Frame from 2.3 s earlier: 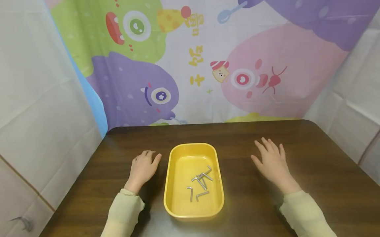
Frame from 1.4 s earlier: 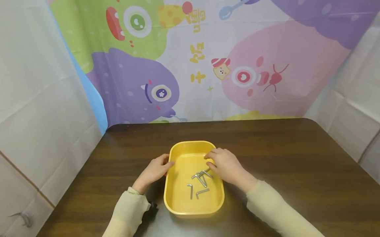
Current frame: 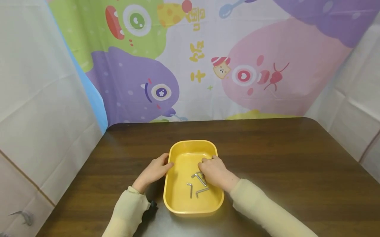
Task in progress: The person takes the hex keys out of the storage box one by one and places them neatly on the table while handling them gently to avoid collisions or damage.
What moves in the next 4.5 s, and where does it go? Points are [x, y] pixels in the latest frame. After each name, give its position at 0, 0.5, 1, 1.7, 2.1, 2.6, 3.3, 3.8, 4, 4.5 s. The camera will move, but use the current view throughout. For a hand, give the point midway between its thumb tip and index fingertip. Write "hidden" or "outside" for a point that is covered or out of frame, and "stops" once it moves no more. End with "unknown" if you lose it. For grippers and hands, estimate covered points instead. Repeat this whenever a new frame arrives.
small silver hex key: hidden hidden [202, 171] [207, 163] [218, 161] [227, 162] [227, 172] stops
right hand: [202, 169] [202, 169] [200, 168] [204, 160] [211, 152] [220, 152] [220, 163] stops

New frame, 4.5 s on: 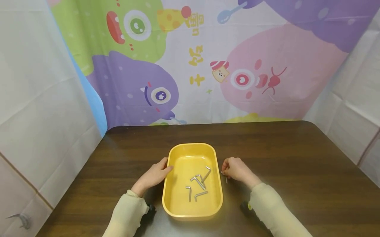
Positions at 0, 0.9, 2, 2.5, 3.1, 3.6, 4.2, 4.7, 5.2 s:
long silver hex key: [207, 174] [207, 174] [208, 182] [209, 183] [208, 181] [206, 176] [216, 167] [221, 163] [231, 161]
right hand: [221, 169] [213, 156] [204, 164] [205, 165] [200, 164] [202, 165] [211, 154] [216, 150] [223, 151]

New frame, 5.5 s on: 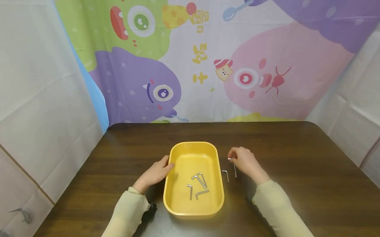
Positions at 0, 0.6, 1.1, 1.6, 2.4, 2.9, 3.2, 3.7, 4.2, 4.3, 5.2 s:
right hand: [226, 157] [226, 162] [226, 164] [227, 164] [227, 164] [221, 156] [210, 157] [196, 180] [196, 187] [197, 188] [199, 193]

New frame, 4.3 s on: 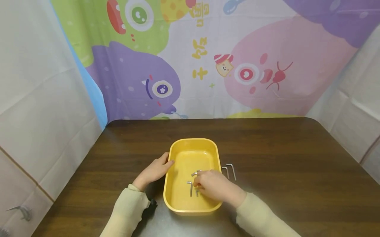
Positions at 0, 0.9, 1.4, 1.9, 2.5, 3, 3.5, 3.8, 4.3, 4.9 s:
medium silver hex key: [198, 191] [200, 194] [201, 195] [199, 191] [205, 177] [213, 164] [218, 159] [221, 158] [226, 158] [234, 163]
right hand: [197, 184] [199, 189] [199, 190] [199, 184] [204, 173] [212, 161] [217, 157] [219, 156] [224, 155] [230, 156]

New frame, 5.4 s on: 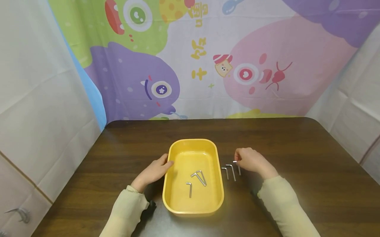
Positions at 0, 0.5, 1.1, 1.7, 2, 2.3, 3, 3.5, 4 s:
right hand: [233, 159] [235, 161] [235, 163] [235, 164] [235, 163] [235, 162] [219, 151] [200, 161] [194, 172]

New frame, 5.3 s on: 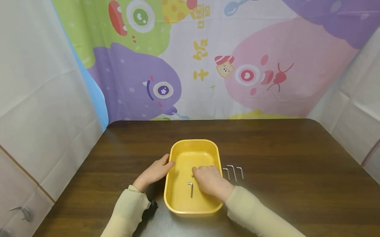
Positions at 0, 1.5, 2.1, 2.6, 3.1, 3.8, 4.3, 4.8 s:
thick silver hex key: [195, 176] [193, 179] [193, 176] [201, 165] [214, 156] [232, 150] [239, 152] [246, 161]
right hand: [196, 174] [195, 177] [193, 176] [201, 166] [214, 159] [229, 150] [236, 151] [240, 158]

